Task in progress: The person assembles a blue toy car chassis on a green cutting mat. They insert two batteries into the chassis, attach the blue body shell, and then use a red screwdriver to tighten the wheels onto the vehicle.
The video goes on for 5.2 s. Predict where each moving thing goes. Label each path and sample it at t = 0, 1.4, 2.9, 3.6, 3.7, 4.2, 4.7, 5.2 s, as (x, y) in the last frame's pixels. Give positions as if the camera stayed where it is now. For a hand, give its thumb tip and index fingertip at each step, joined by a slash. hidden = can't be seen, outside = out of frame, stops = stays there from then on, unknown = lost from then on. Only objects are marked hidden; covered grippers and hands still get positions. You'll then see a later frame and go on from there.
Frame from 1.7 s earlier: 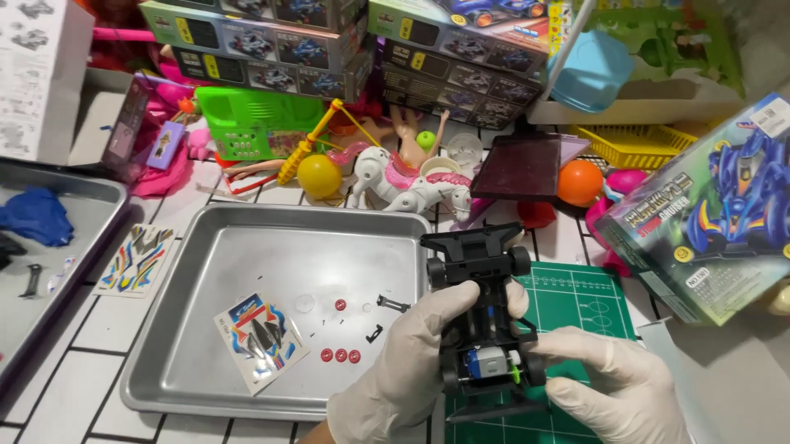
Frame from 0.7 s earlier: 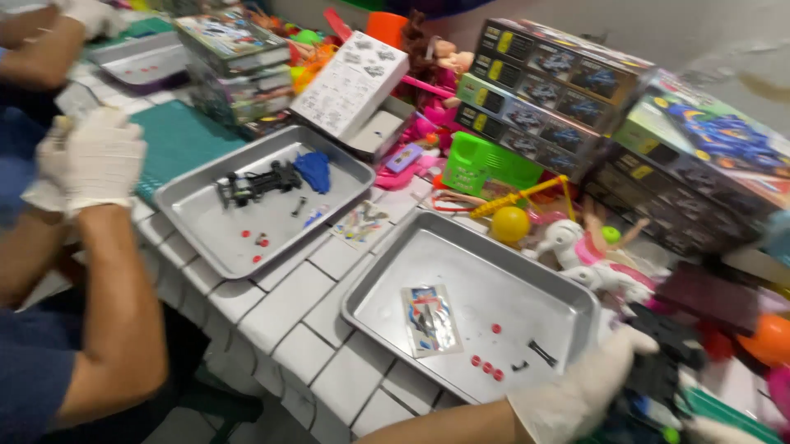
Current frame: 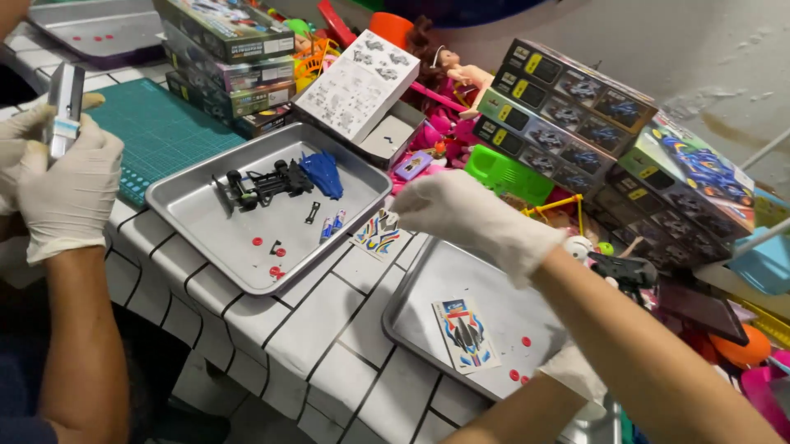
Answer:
black toy car chassis: (623, 281) (646, 317) (728, 432) outside outside outside outside outside
blue and white AA battery: (327, 229) (352, 202) outside outside outside outside outside outside
blue and white AA battery: (338, 222) (364, 204) outside outside outside outside outside outside
left hand: (104, 127)/(137, 126) (135, 158)/(147, 140) (739, 398)/(720, 394) (717, 414)/(682, 410) (721, 418)/(737, 429) (702, 429)/(683, 424) (738, 428)/(762, 443) (731, 424)/(746, 428)
right hand: (404, 225)/(396, 217) (357, 201)/(359, 186) outside/(780, 435) outside outside outside outside outside

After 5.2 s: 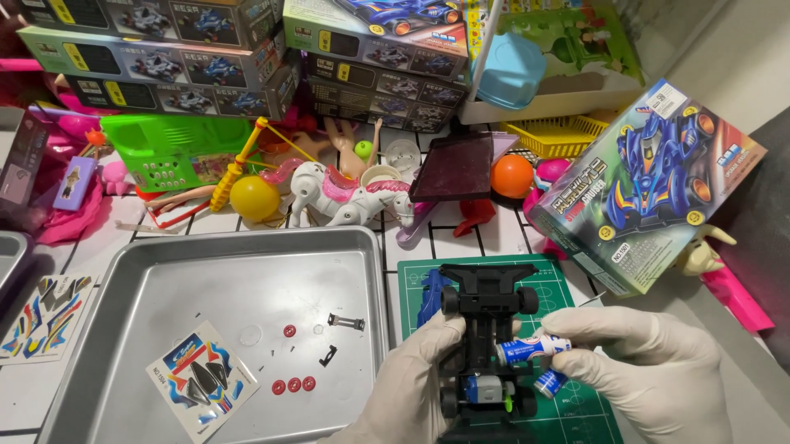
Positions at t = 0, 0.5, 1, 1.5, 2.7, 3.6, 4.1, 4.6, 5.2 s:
black toy car chassis: (488, 345) (476, 336) (473, 335) (481, 341) (478, 332) (469, 337) (483, 338) (475, 332) (468, 326)
blue and white AA battery: (532, 349) (496, 342) (476, 347) (477, 341) (471, 326) (460, 316) (473, 322) (467, 317) (460, 314)
blue and white AA battery: (552, 381) (510, 384) (492, 395) (502, 399) (524, 403) (536, 336) (558, 320) (500, 339) (481, 322)
left hand: (464, 320)/(493, 300) (454, 312)/(474, 282) (458, 312)/(480, 284) (467, 324)/(494, 291) (484, 340)/(492, 292) (479, 322)/(490, 296) (486, 333)/(501, 303) (477, 326)/(487, 291) (473, 315)/(483, 286)
right hand: (559, 358)/(563, 321) (510, 359)/(522, 331) (483, 380)/(491, 351) (492, 374)/(490, 327) (508, 361)/(480, 328) (540, 343)/(538, 318) (561, 317)/(572, 274) (507, 364)/(500, 320) (491, 355)/(485, 324)

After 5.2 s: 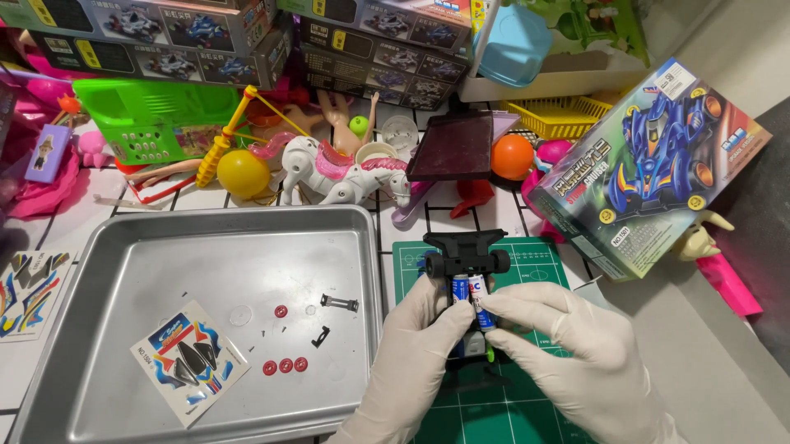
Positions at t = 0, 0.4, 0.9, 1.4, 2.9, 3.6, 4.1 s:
left hand: (473, 295)/(483, 266) (470, 297)/(482, 266) (474, 296)/(479, 265) (482, 310)/(487, 270) stops
right hand: (490, 335)/(485, 303) (481, 328)/(485, 302) (485, 319)/(478, 307) (490, 325)/(500, 319) (485, 321)/(519, 305) stops

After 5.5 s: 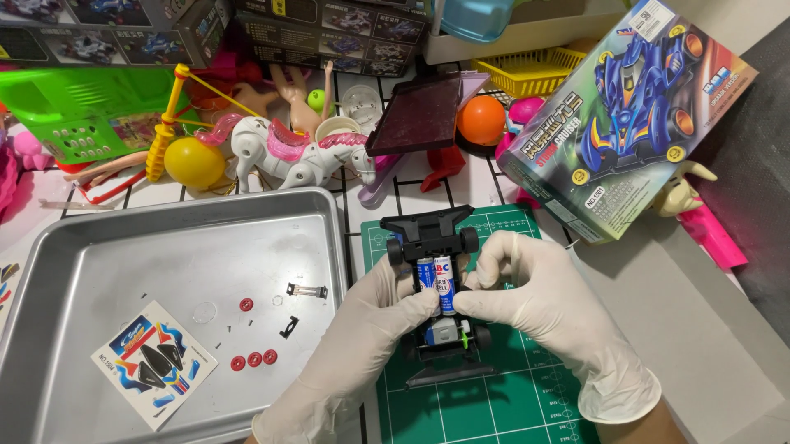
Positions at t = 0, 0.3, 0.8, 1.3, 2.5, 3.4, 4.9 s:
black toy car chassis: (436, 294) (435, 294) (435, 293) (430, 288) (442, 296) (407, 270) (394, 277)
blue and white AA battery: (427, 277) (426, 278) (425, 276) (420, 272) (438, 286) (395, 262) (375, 286)
blue and white AA battery: (446, 285) (445, 285) (444, 283) (439, 279) (453, 299) (527, 309) (493, 308)
left hand: (441, 291)/(444, 246) (441, 291)/(445, 244) (439, 288)/(443, 243) (435, 280)/(441, 236) (447, 301)/(455, 257) (408, 265)/(419, 223) (363, 251)/(406, 268)
right hand: (453, 303)/(489, 288) (453, 303)/(491, 289) (453, 301)/(481, 292) (486, 272)/(481, 249) (450, 305)/(456, 287) (472, 324)/(464, 305) (445, 330)/(441, 297)

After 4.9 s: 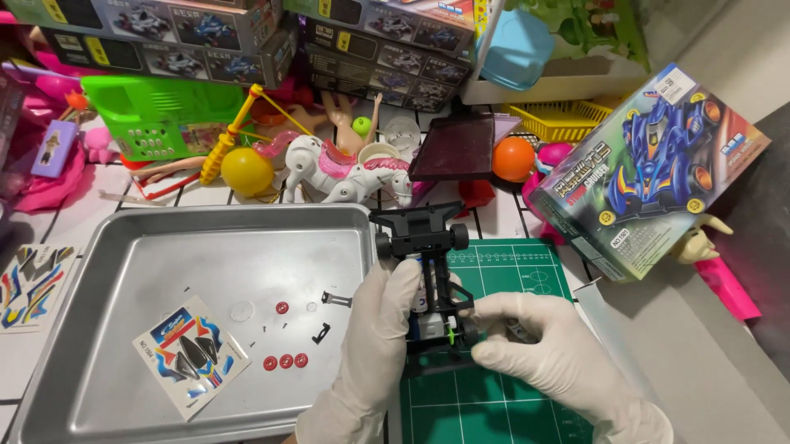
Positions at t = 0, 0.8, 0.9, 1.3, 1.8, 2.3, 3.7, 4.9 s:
blue and white AA battery: (518, 329) (527, 323) (525, 324) (530, 327) stops
left hand: (415, 260)/(447, 281) (405, 266)/(438, 293) (406, 277)/(439, 280) (406, 283)/(424, 303) (406, 278)/(433, 273) (404, 288)/(418, 253) stops
right hand: (472, 346)/(467, 316) (484, 336)/(483, 324) (483, 336)/(482, 327) (484, 339)/(484, 331) (485, 339)/(483, 331) (486, 339)/(480, 314) (486, 344)/(485, 312) (485, 346)/(485, 320)

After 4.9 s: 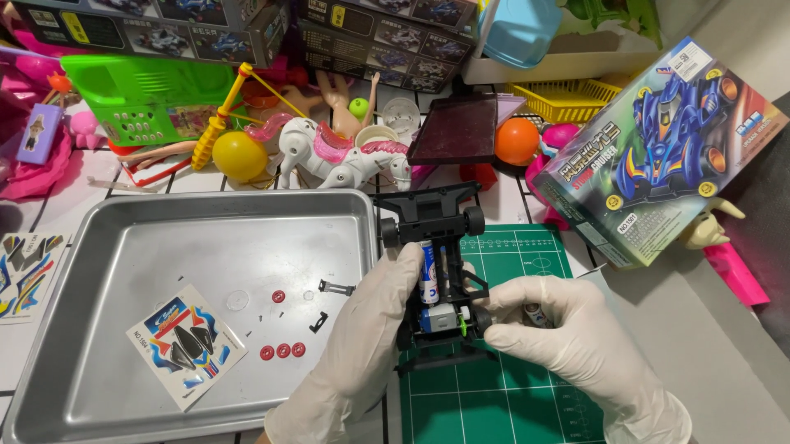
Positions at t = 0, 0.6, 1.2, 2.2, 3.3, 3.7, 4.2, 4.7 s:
blue and white AA battery: (536, 314) (540, 319) (537, 308) (508, 302) (542, 319) (540, 319) (525, 325) hidden
left hand: (406, 277)/(417, 237) (408, 290)/(430, 248) (418, 247)/(439, 222) (444, 267)/(453, 237) (405, 276)/(424, 259) (431, 273)/(460, 261) (418, 260)/(447, 230) (428, 273)/(443, 235)
right hand: (487, 335)/(486, 308) (490, 341)/(486, 310) (480, 317)/(479, 277) (464, 300)/(465, 282) (487, 329)/(480, 295) (487, 323)/(477, 297) (471, 324)/(468, 289) (458, 318)/(464, 288)

